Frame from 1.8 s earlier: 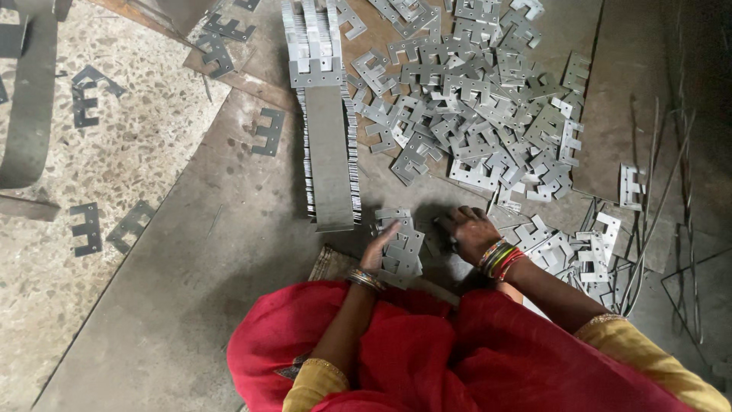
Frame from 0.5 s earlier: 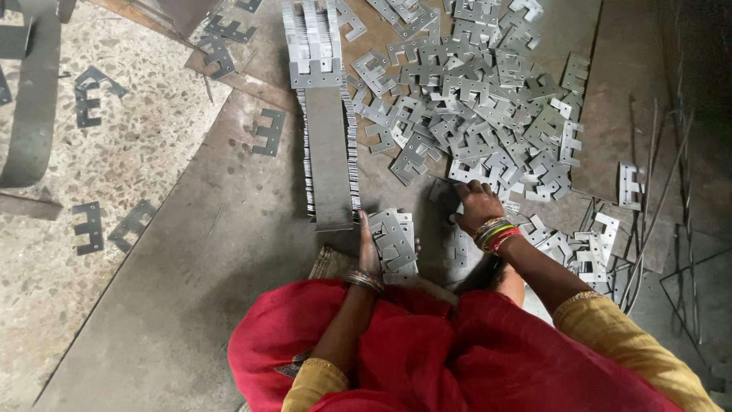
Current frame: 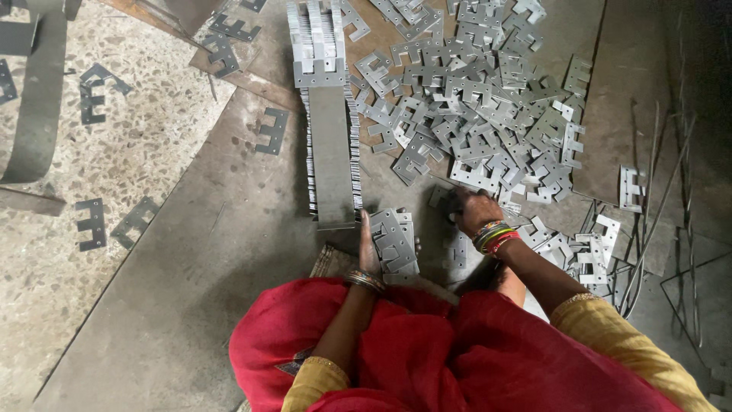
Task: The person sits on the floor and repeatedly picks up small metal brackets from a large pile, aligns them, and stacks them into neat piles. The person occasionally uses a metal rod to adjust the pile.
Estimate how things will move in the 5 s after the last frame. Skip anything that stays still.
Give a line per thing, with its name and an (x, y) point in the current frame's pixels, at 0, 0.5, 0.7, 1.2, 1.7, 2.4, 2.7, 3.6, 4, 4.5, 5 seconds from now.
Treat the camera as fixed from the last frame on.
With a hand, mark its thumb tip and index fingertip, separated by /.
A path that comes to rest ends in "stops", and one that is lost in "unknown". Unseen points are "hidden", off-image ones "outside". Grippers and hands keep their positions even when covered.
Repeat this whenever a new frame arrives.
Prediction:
thick stack of E-shaped metal plates: (395, 243) (400, 245) (403, 244) (405, 236) (413, 231) (422, 229) (424, 229) (414, 229) stops
E-shaped metal plate: hidden hidden hidden hidden hidden (536, 165) (480, 195) hidden hidden hidden hidden
left hand: (358, 211)/(404, 210) (382, 210)/(408, 216) (393, 219)/(413, 219) (394, 215)/(412, 217) (414, 218)/(426, 221) (424, 216)/(436, 221) (417, 221)/(431, 222) (409, 226)/(421, 226) (406, 219)/(418, 222) (402, 219)/(414, 221) (400, 210)/(418, 215)
right hand: (455, 216)/(459, 192) (436, 220)/(426, 210) (444, 225)/(469, 198) (459, 221)/(461, 204) (544, 176)/(554, 158) (532, 176)/(560, 159) (505, 193)/(502, 180) (496, 192)/(503, 182) (479, 214)/(481, 185) (484, 176)/(484, 166) (477, 208)/(474, 180)

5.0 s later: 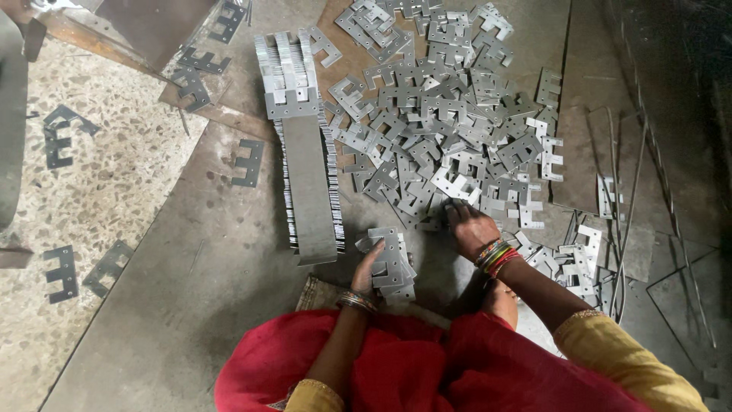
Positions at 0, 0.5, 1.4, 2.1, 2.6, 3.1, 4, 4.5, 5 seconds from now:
thick stack of E-shaped metal plates: (392, 262) (392, 264) (389, 262) (383, 265) (383, 263) (382, 264) (378, 263) stops
E-shaped metal plate: hidden hidden hidden hidden hidden hidden (391, 200) (385, 232) hidden
left hand: (380, 243)/(399, 245) (379, 245)/(396, 243) (360, 239)/(391, 241) (356, 238)/(382, 237) (357, 240)/(378, 235) (369, 249)/(385, 244) (368, 249)/(383, 248) (357, 244)/(376, 241) (355, 242)/(376, 239)
right hand: (457, 235)/(451, 207) (453, 224)/(446, 211) (446, 229)/(439, 211) (407, 289)/(413, 274) (429, 256)/(423, 248) (441, 240)/(434, 234) (418, 207)/(390, 190) (413, 220)/(403, 202) (438, 237)/(426, 217)

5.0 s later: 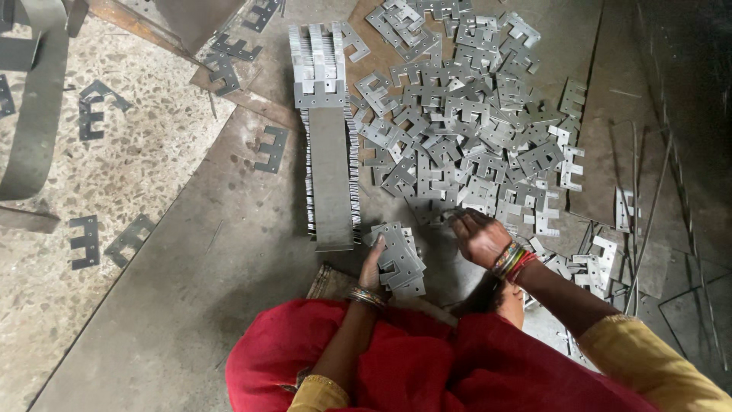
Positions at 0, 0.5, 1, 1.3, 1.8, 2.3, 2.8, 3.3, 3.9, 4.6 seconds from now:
thick stack of E-shaped metal plates: (399, 259) (403, 258) (405, 259) (402, 261) (404, 261) (406, 265) (384, 219) (359, 183) (340, 193) (330, 192)
left hand: (380, 236)/(400, 235) (395, 244)/(410, 245) (394, 248)/(411, 247) (394, 250)/(407, 251) (392, 250)/(404, 248) (396, 249)/(411, 246) (389, 221)/(384, 203) (351, 202)/(346, 174) (350, 186)/(338, 168) (270, 153)/(288, 138)
right hand: (463, 238)/(452, 217) (470, 225)/(493, 201) (449, 206)/(451, 185) (450, 220)/(451, 202) (459, 216)/(471, 195) (448, 262)/(429, 252) (417, 230)/(407, 211) (361, 202)/(381, 158) (360, 206)/(354, 159) (355, 208)/(361, 145)

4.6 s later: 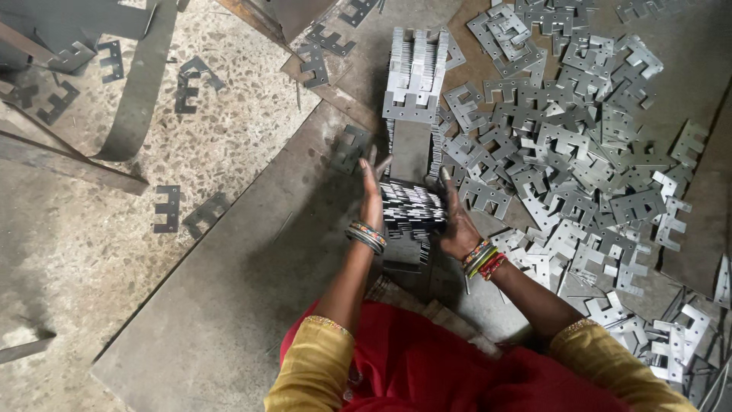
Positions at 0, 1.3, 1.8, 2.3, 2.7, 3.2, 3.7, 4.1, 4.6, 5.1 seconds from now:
thick stack of E-shaped metal plates: (411, 208) (422, 197) (416, 194) (411, 181) (411, 112) (416, 109) (419, 81) (427, 80) stops
left hand: (361, 161)/(376, 146) (386, 166)/(406, 159) (396, 156)/(395, 152) (397, 105)/(380, 88) (393, 104)/(384, 94) (428, 276)/(418, 257) (435, 271)/(417, 260) (388, 78)/(379, 71) (392, 39)/(398, 41) (393, 30)/(396, 32)
right hand: (431, 228)/(453, 166) (431, 224)/(461, 172) (428, 219)/(424, 172) (420, 210)/(418, 164) (422, 141)/(421, 91) (426, 138)/(425, 85) (422, 110)/(435, 42) (424, 112)/(475, 54) (432, 119)/(470, 56) (426, 112)/(467, 47)

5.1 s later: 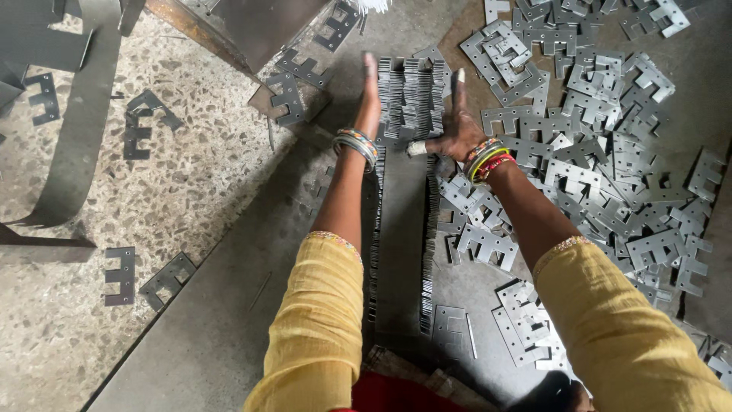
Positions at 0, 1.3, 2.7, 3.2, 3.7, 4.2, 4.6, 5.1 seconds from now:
small stack of E-shaped metal plates: hidden hidden hidden (463, 334) (461, 342) (462, 348) (474, 350) (467, 353)
left hand: (366, 62)/(369, 57) (415, 344)/(408, 341) (500, 401)/(494, 393) (443, 314)/(472, 311) (439, 308)/(461, 310) (448, 318)/(469, 312) (443, 320)/(473, 321) (452, 317)/(480, 331)
right hand: (411, 154)/(454, 76) (415, 150)/(404, 109) (534, 311)/(551, 292) (542, 324)/(549, 319) (550, 352)/(549, 338) (517, 356)/(525, 344) (532, 337)/(532, 312) (550, 347)/(536, 331)

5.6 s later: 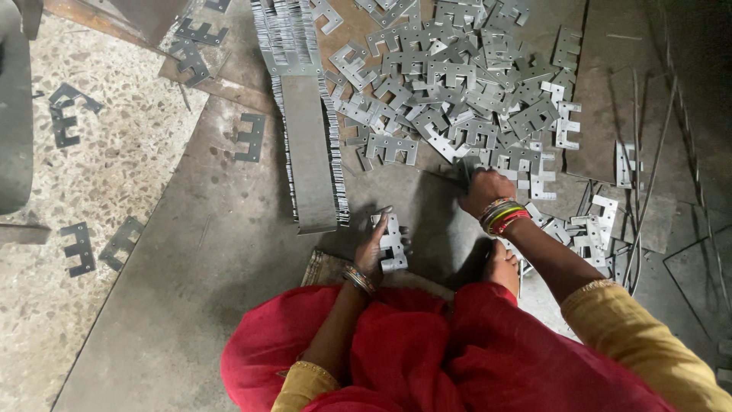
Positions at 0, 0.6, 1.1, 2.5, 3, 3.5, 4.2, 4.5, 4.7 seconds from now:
small stack of E-shaped metal plates: (391, 240) (398, 235) (414, 230) (413, 235) (416, 232) (417, 227) (409, 228) stops
E-shaped metal plate: hidden hidden hidden (533, 164) (448, 199) hidden hidden hidden hidden
E-shaped metal plate: hidden hidden hidden hidden hidden (502, 184) (479, 200) hidden hidden
left hand: (383, 215)/(395, 212) (392, 216)/(404, 219) (415, 211)/(423, 208) (387, 205)/(420, 209) (391, 200)/(421, 209) (409, 216)/(413, 214) (412, 218)/(411, 211) (382, 200)/(412, 206) (391, 203)/(409, 207)
right hand: (461, 198)/(480, 188) (528, 169)/(531, 146) (515, 185)/(519, 161) (538, 168)/(551, 162) (505, 192)/(512, 172) (532, 200)/(545, 197) (487, 204)/(481, 188) (480, 199)/(498, 183) (478, 202)/(507, 187)

